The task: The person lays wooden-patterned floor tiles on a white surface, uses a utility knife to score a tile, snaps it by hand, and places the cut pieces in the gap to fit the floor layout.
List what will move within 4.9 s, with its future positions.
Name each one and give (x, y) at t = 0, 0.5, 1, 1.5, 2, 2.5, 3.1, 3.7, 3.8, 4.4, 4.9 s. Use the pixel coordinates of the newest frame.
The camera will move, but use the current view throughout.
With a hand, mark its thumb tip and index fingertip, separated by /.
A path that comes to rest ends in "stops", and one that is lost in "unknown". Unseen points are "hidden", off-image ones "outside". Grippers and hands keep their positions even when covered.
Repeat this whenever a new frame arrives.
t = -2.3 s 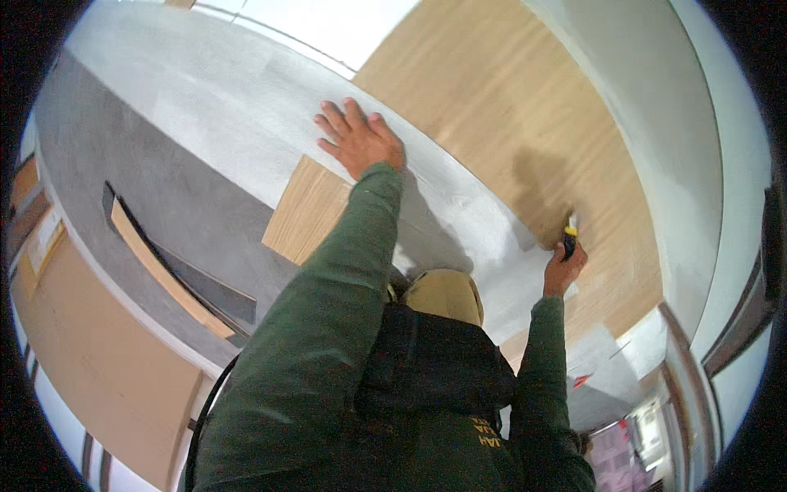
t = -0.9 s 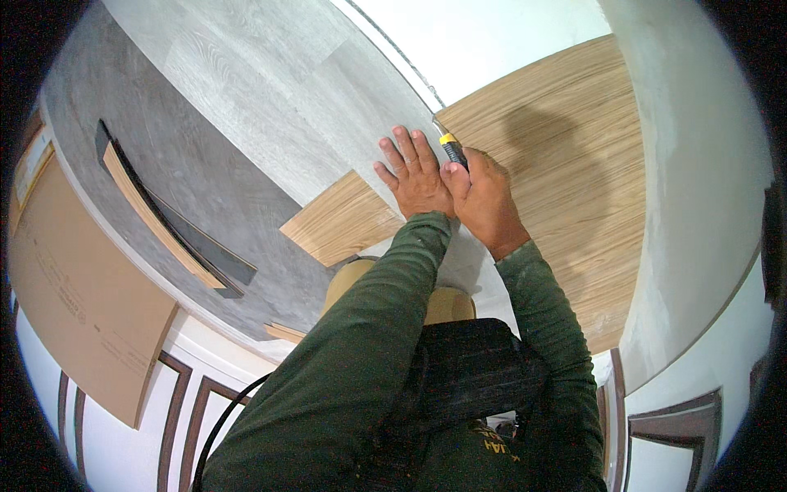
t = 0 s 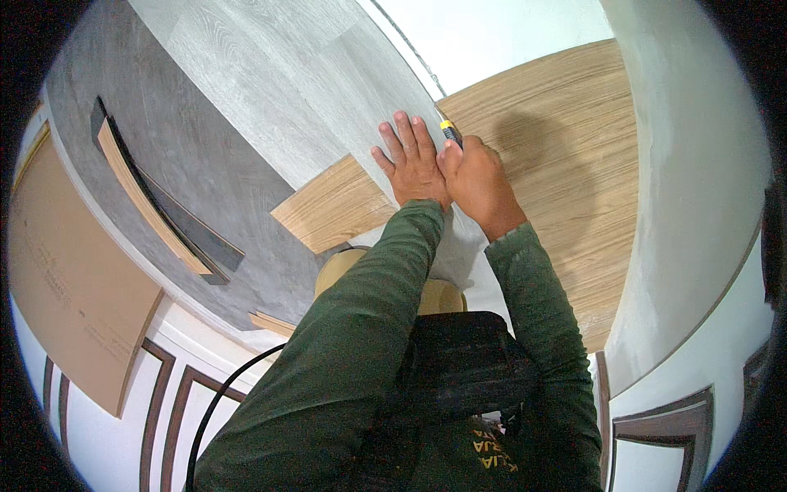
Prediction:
yellow and black utility knife: (450, 132) (448, 131) (449, 132) (451, 133) (452, 133) (465, 163) (481, 193) (493, 217) (499, 229) (545, 256) (543, 263)
light grey vinyl plank: (373, 121) (372, 119) (372, 119) (373, 120) (374, 120) (379, 122) (380, 123) (386, 128) (387, 126) (388, 126) (336, 137)
left hand: (445, 149)/(413, 118) (444, 147)/(408, 116) (437, 149)/(408, 117) (437, 149)/(408, 116) (435, 148)/(409, 116) (433, 147)/(406, 114) (431, 144)/(403, 112) (433, 144)/(405, 112) (434, 142)/(405, 109) (455, 132)/(395, 86) (357, 94)/(306, 52)
right hand: (447, 145)/(461, 154) (445, 145)/(458, 154) (447, 145)/(460, 154) (441, 147)/(457, 155) (441, 146)/(458, 155) (463, 176)/(476, 181) (479, 211)/(489, 213) (490, 226)/(499, 223) (498, 237)/(504, 230) (532, 265)/(554, 262) (491, 268)/(504, 259)

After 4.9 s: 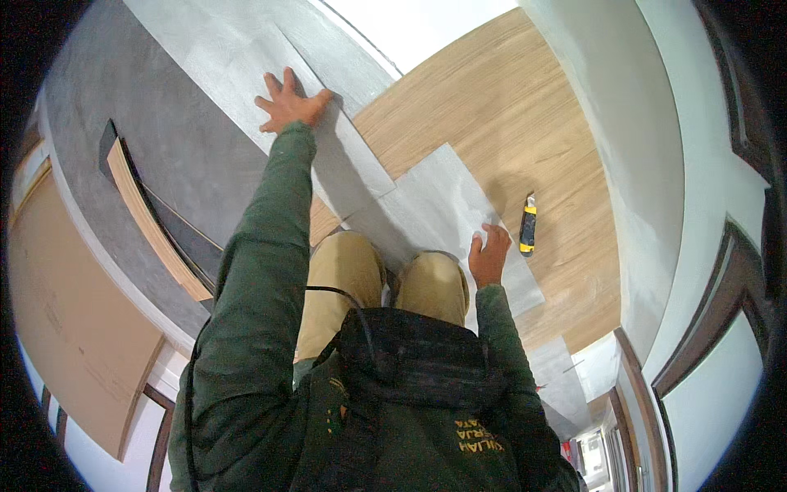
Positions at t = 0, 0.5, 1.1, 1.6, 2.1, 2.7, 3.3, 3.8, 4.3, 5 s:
light grey vinyl plank: (317, 129) (248, 115) (231, 120) stops
wood-patterned vinyl plank: (424, 105) (424, 105) (396, 120) (413, 117) (431, 255) (449, 370) (453, 405) (447, 412) (446, 419) (454, 420)
left hand: (331, 97)/(289, 70) (259, 99)/(271, 63) (347, 131)/(339, 126) (310, 142)/(313, 153) (317, 254)/(323, 257) (411, 474)/(398, 433) outside outside outside outside
right hand: (476, 237)/(486, 224) (478, 263)/(484, 254) (467, 254)/(470, 247) (489, 226)/(499, 210) (557, 314)/(594, 279) (517, 486)/(539, 454) outside outside outside outside

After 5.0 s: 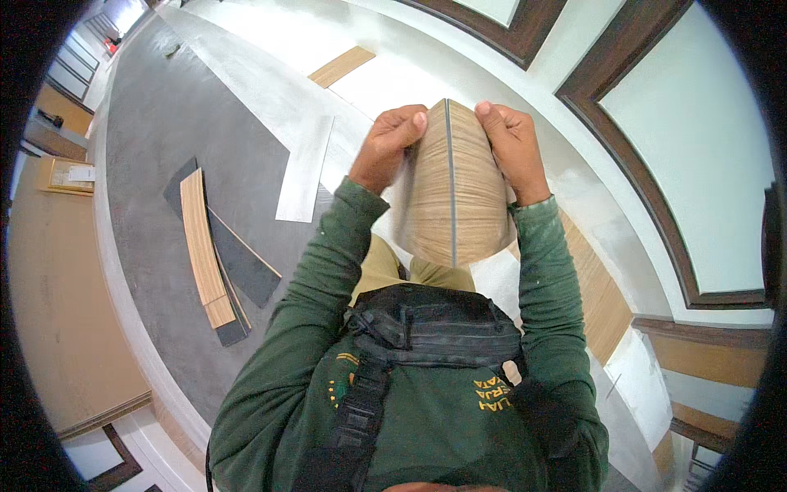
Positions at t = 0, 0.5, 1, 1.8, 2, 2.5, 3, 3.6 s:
wood-patterned vinyl plank: (457, 184) (501, 180) (481, 168) (428, 191) (429, 178) (430, 145) stops
wood-patterned vinyl plank piece: hidden (355, 194) (330, 205) (317, 225) stops
left hand: (422, 112)/(435, 135) (410, 130)/(396, 143) (367, 156)/(361, 162) (368, 188)/(388, 192) (378, 204)/(381, 204) (405, 156)/(405, 159) (413, 156)/(410, 162) (414, 159)/(399, 166)
right hand: (475, 106)/(474, 137) (478, 116)/(496, 132) (487, 106)/(490, 130) (391, 164)/(413, 168) (373, 174)/(377, 163) (457, 202)/(466, 193) stops

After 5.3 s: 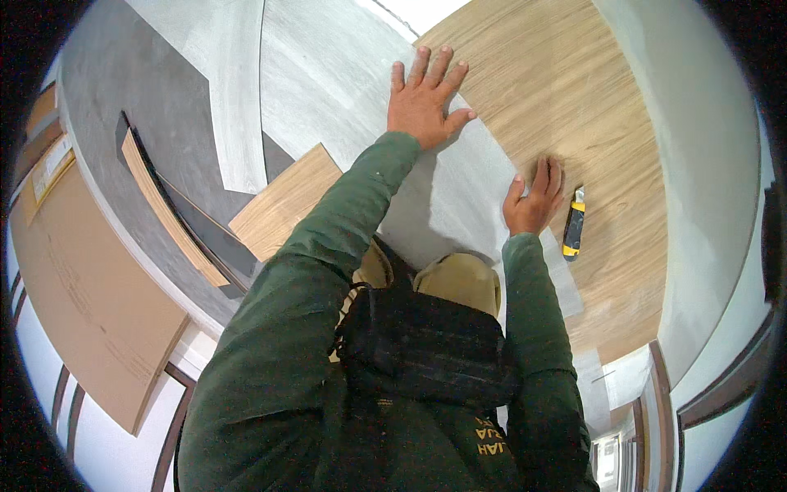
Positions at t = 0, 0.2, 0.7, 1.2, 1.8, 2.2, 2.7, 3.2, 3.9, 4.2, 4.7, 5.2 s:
wood-patterned vinyl plank: (498, 37) (490, 45) (501, 18) (517, 20) (509, 21) (514, 16) stops
wood-patterned vinyl plank piece: (283, 203) (283, 203) (283, 203) (283, 203) (283, 203) (283, 203) (283, 203) (296, 203) (379, 6) outside outside outside
left hand: (476, 110)/(467, 63) (475, 109)/(462, 59) (510, 29)/outside (526, 34)/outside (566, 70)/(570, 43) (584, 63)/(586, 34) (338, 151)/(307, 127) (318, 203)/(283, 167) outside outside outside (404, 37)/(368, 17)
right hand: (520, 176)/(543, 157) (518, 173)/(541, 156) (509, 176)/(533, 159) (507, 177)/(532, 159) (510, 176)/(534, 158) (506, 179)/(530, 161) (512, 170)/(533, 153) (521, 170)/(541, 153) (517, 109)/(545, 92) (511, 97)/(536, 79) (507, 99)/(532, 78) (520, 95)/(543, 76)

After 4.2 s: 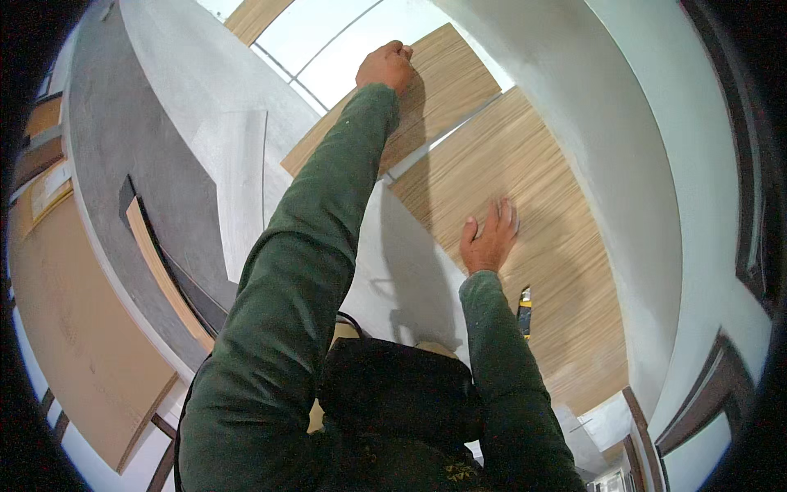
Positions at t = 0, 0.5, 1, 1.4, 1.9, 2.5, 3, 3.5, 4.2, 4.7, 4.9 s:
wood-patterned vinyl plank piece: (412, 105) (413, 112) (399, 122) (399, 122) (399, 122) (399, 122) (401, 129) (400, 129) (408, 122) stops
left hand: (408, 45)/(403, 52) (426, 56)/(410, 51) (386, 172)/(357, 152) (325, 187)/(299, 170) (351, 191)/(322, 164) (342, 194)/(311, 165) (342, 192)/(311, 166) (342, 193)/(311, 166) (335, 189)/(303, 166) (319, 191)/(298, 172) (319, 190)/(298, 171)
right hand: (473, 216)/(495, 198) (470, 219)/(491, 198) (479, 217)/(500, 197) (482, 216)/(503, 196) (486, 217)/(508, 199) (403, 122)/(413, 91) (389, 110)/(391, 80) (391, 112)/(391, 82) (462, 190)/(477, 166) (457, 204)/(475, 179) (458, 205)/(475, 180)

